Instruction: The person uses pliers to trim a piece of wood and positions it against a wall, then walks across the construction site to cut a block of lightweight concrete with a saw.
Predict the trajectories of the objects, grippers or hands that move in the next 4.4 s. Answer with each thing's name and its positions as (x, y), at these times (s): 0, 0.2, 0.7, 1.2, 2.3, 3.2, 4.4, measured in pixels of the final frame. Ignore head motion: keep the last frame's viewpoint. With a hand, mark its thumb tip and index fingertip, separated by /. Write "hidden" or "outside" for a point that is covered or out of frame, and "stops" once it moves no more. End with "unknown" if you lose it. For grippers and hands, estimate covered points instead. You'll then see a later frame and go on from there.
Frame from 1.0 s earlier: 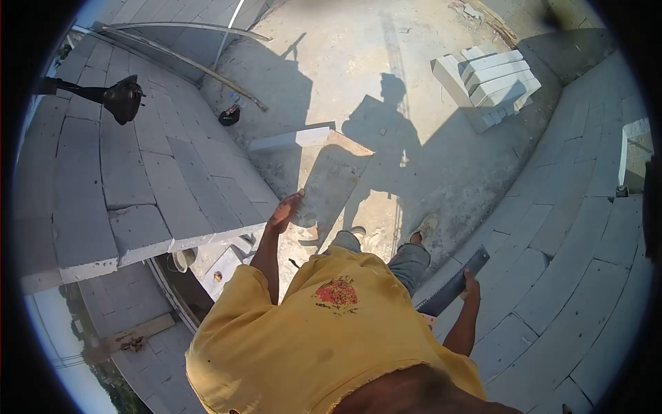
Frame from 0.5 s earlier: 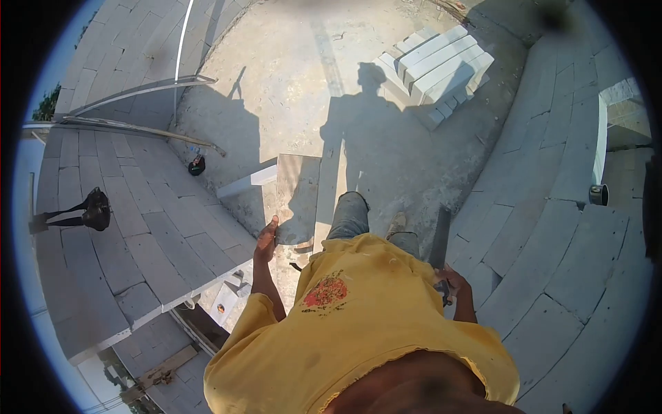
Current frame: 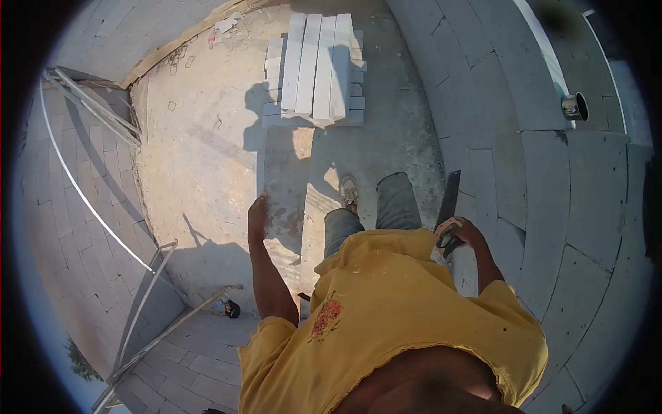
weathered wooden plank: (286, 207) (282, 137) (334, 73) stops
hand saw with wooden handle: (447, 212) (436, 187) (419, 134) (380, 81) (359, 77) (361, 67) (360, 71)
left hand: (262, 193)/(274, 198) (294, 108)/(291, 119) (360, 67)/(354, 70) (362, 67)/(357, 67) (361, 65)/(355, 68) stops
right hand: (447, 229)/(450, 216) (432, 226)/(444, 211) (421, 161)/(432, 168) (372, 96)/(385, 96) (350, 94)/(359, 88) (356, 83)/(363, 76) (361, 83)/(365, 76)

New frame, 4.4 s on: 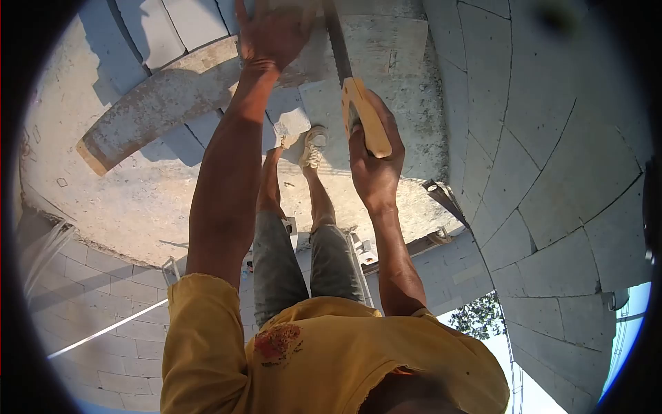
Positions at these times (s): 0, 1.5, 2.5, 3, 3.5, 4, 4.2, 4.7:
hand saw with wooden handle: (343, 67) (347, 91) (358, 149) (356, 146) (354, 141) (346, 120) (335, 62) (349, 114)
left hand: (312, 7)/(296, 16) (314, 15)/(292, 29) (305, 5)/(292, 18) (306, 17)/(293, 29) (312, 19)/(296, 28) (313, 9)/(295, 19) (318, 16)/(299, 23) (320, 22)/(300, 33)
right hand: (363, 127)/(369, 94) (362, 163)/(367, 128) (377, 251)/(383, 228) (371, 251)/(379, 226) (370, 242)/(377, 217) (361, 215)/(369, 185) (350, 124)/(359, 86) (355, 176)/(370, 147)

